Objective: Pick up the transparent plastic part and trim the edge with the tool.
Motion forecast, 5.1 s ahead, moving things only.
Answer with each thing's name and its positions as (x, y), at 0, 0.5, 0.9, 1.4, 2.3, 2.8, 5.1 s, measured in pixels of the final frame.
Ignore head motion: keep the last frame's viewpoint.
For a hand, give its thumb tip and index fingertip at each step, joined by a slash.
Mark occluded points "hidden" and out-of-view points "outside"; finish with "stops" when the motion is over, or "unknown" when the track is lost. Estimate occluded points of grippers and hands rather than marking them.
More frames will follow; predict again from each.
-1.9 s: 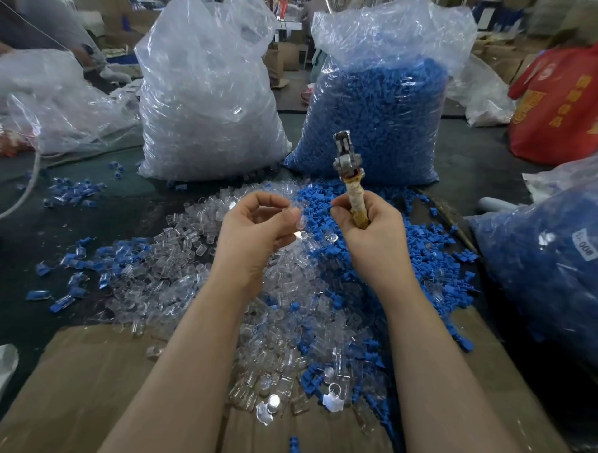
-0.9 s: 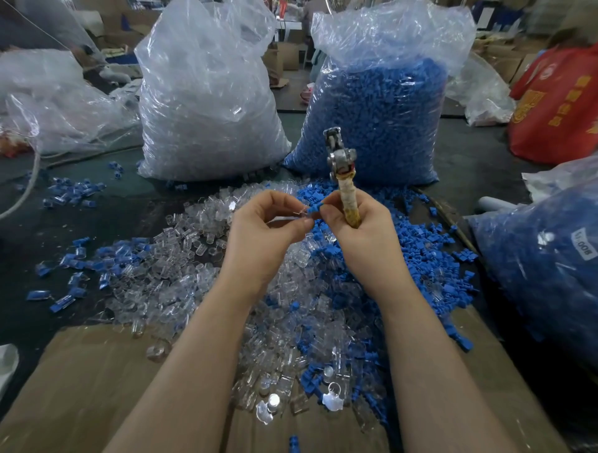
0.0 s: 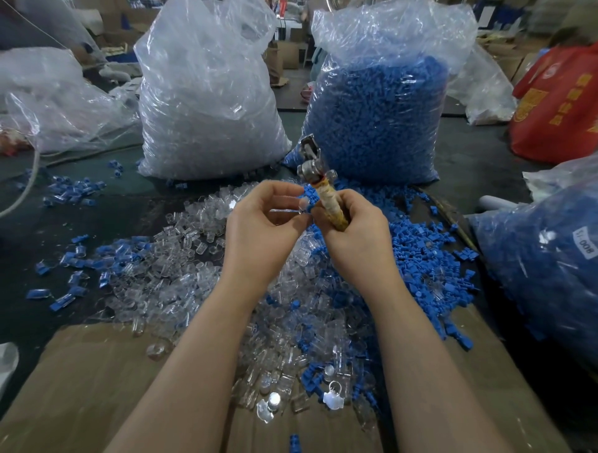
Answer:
metal cutting pliers with taped handle: (321, 184) (322, 184) (320, 208) (314, 215) (313, 217) (315, 216) (354, 229)
small transparent plastic part: (304, 204) (302, 204) (284, 193) (283, 196) (279, 194) (279, 192) hidden
small blue plastic insert: (308, 205) (305, 205) (290, 198) (290, 200) (285, 198) (285, 196) hidden
left hand: (310, 217)/(305, 194) (302, 212)/(301, 200) (289, 205)/(280, 192) (285, 208)/(277, 191) (281, 205)/(273, 187) (284, 201)/(274, 184) (100, 217)/(124, 202)
right hand: (311, 211)/(320, 216) (313, 209)/(312, 212) (316, 240)/(322, 242) (314, 246)/(321, 242) (326, 253)/(322, 243) (335, 249)/(330, 247) (367, 251)/(378, 248)

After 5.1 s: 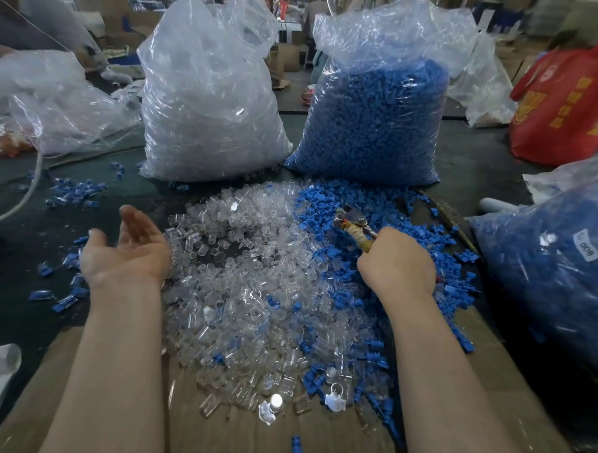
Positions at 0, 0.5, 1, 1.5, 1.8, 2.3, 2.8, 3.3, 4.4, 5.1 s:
metal cutting pliers with taped handle: (355, 231) (348, 240) (347, 240) (346, 241) (345, 220) (342, 187) (332, 185) (325, 188) (330, 190) (328, 214)
small transparent plastic part: hidden hidden hidden (283, 215) (290, 213) (300, 212) (305, 219) (305, 212) (309, 210) (293, 194)
small blue plastic insert: hidden hidden hidden hidden hidden hidden hidden (311, 214) (313, 209) (299, 201)
left hand: (103, 218)/(127, 203) (275, 253)/(271, 235) (282, 225)/(271, 227) (283, 227)/(281, 212) (296, 226)/(285, 209) (307, 231)/(305, 200) (311, 232)/(307, 213) (312, 224)/(307, 209) (313, 217)/(309, 201) (298, 208)/(288, 194)
right hand: (368, 252)/(379, 250) (365, 259)/(373, 251) (365, 258)/(372, 251) (365, 260)/(372, 259) (355, 241)/(361, 241) (329, 217)/(332, 221) (320, 217)/(322, 216) (317, 218)/(313, 216) (318, 210)/(331, 227) (319, 244)/(329, 242)

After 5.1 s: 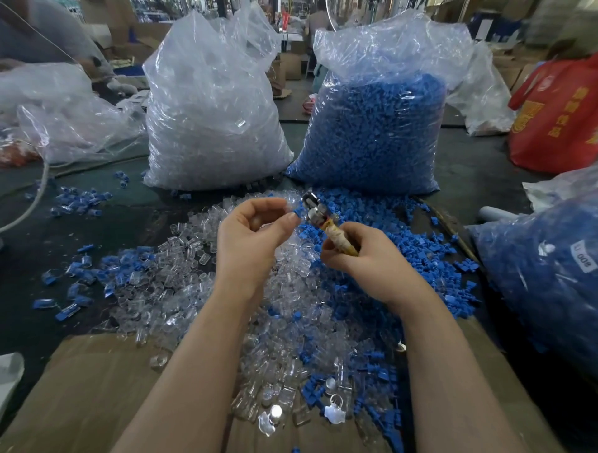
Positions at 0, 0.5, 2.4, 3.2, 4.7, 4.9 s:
metal cutting pliers with taped handle: (328, 224) (322, 231) (352, 252) (350, 251) (344, 214) (348, 204)
left hand: (298, 219)/(288, 205) (293, 221)/(285, 203) (135, 221)/(145, 215) (268, 261)/(268, 248) (301, 234)/(300, 223) (303, 238)/(301, 218)
right hand: (319, 254)/(329, 252) (318, 260)/(326, 253) (367, 267)/(373, 267) (366, 270)/(372, 266) (337, 236)/(334, 234) (330, 229)/(331, 224)

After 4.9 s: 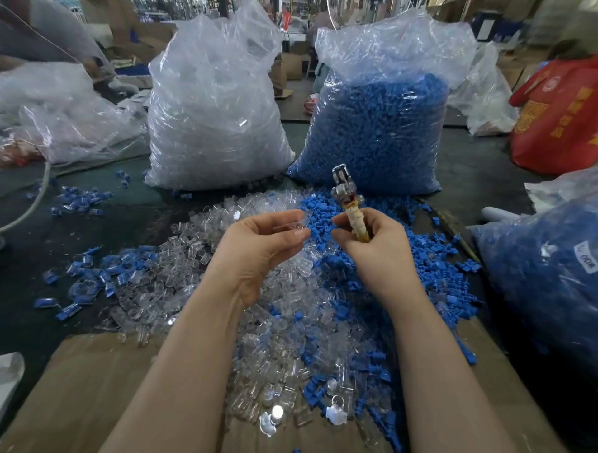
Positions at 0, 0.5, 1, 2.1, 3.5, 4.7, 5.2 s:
metal cutting pliers with taped handle: (349, 204) (352, 195) (338, 199) (335, 213) (330, 226) (323, 234) (357, 232)
small transparent plastic part: (302, 224) (307, 222) (312, 223) (302, 214) (294, 208) (296, 211) (138, 228)
small blue plastic insert: hidden (326, 222) (316, 225) (306, 217) (299, 213) (298, 219) (140, 228)
left hand: (305, 238)/(303, 217) (310, 235)/(309, 217) (312, 237)/(312, 220) (306, 225)/(300, 212) (298, 221)/(289, 202) (302, 223)/(296, 203) (145, 223)/(152, 220)
right hand: (331, 228)/(333, 223) (323, 223)/(330, 219) (317, 226)/(327, 222) (325, 234)/(329, 237) (322, 250)/(330, 253) (338, 259)/(327, 252) (363, 242)/(372, 245)

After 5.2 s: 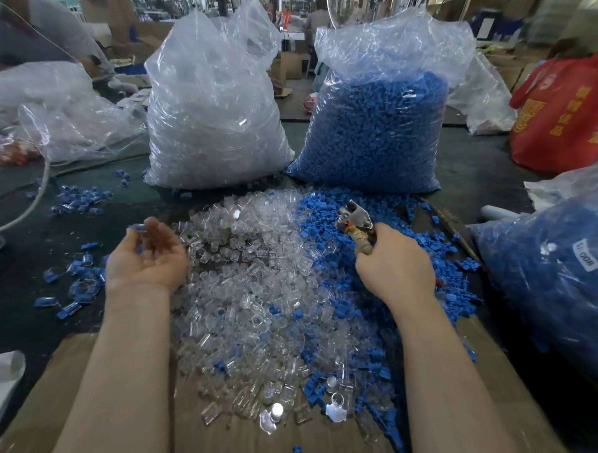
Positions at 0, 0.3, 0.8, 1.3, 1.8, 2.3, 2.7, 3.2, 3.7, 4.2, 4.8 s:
metal cutting pliers with taped handle: (357, 231) (359, 239) (356, 250) (351, 251) (347, 251) (354, 224) (359, 200) (356, 195) (346, 199) (339, 202) (339, 204)
small transparent plastic part: hidden hidden hidden hidden hidden (265, 226) (301, 217) (304, 219) (307, 219) (313, 214) (304, 209)
right hand: (363, 241)/(372, 244) (365, 250)/(375, 251) (364, 266)/(373, 261) (365, 266)/(370, 263) (361, 264)/(368, 262) (359, 239)/(364, 238) (337, 218)/(340, 219) (328, 211)/(333, 214) (320, 215)/(326, 218) (321, 216)/(325, 221) (322, 224)/(322, 220)

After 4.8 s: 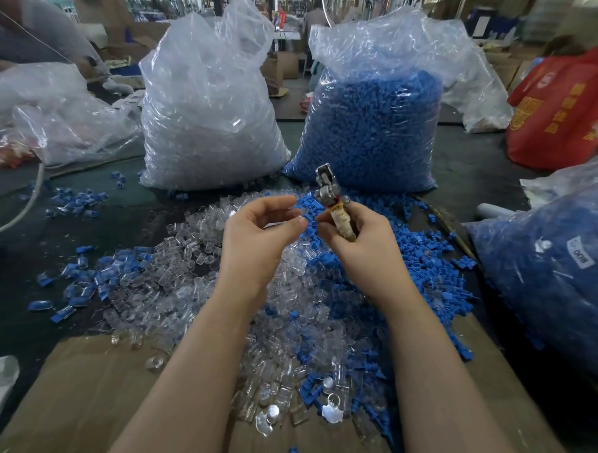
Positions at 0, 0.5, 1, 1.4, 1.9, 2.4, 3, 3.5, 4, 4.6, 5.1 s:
metal cutting pliers with taped handle: (334, 204) (327, 222) (329, 206) (332, 205) (321, 230) (320, 231) (319, 235) (350, 229) (352, 239) (340, 248) (339, 245)
small transparent plastic part: (299, 209) (290, 203) (306, 217) (303, 214) (290, 205) (291, 206) (292, 208) (138, 218) hidden hidden hidden
left hand: (306, 223)/(298, 201) (297, 220)/(287, 199) (310, 224)/(307, 211) (306, 222)/(302, 208) (292, 220)/(285, 199) (293, 219)/(287, 199) (295, 222)/(290, 199) (141, 211)/(148, 210) (114, 214)/(130, 205) (283, 254)/(277, 247) (281, 254)/(282, 254)
right hand: (317, 224)/(317, 220) (317, 244)/(317, 242) (311, 221)/(317, 226) (313, 221)/(315, 226) (309, 252)/(317, 249) (326, 252)/(317, 249) (329, 254)/(318, 250) (352, 239)/(356, 244) (359, 249)/(367, 255) (350, 260)/(355, 259) (349, 259)/(357, 259)

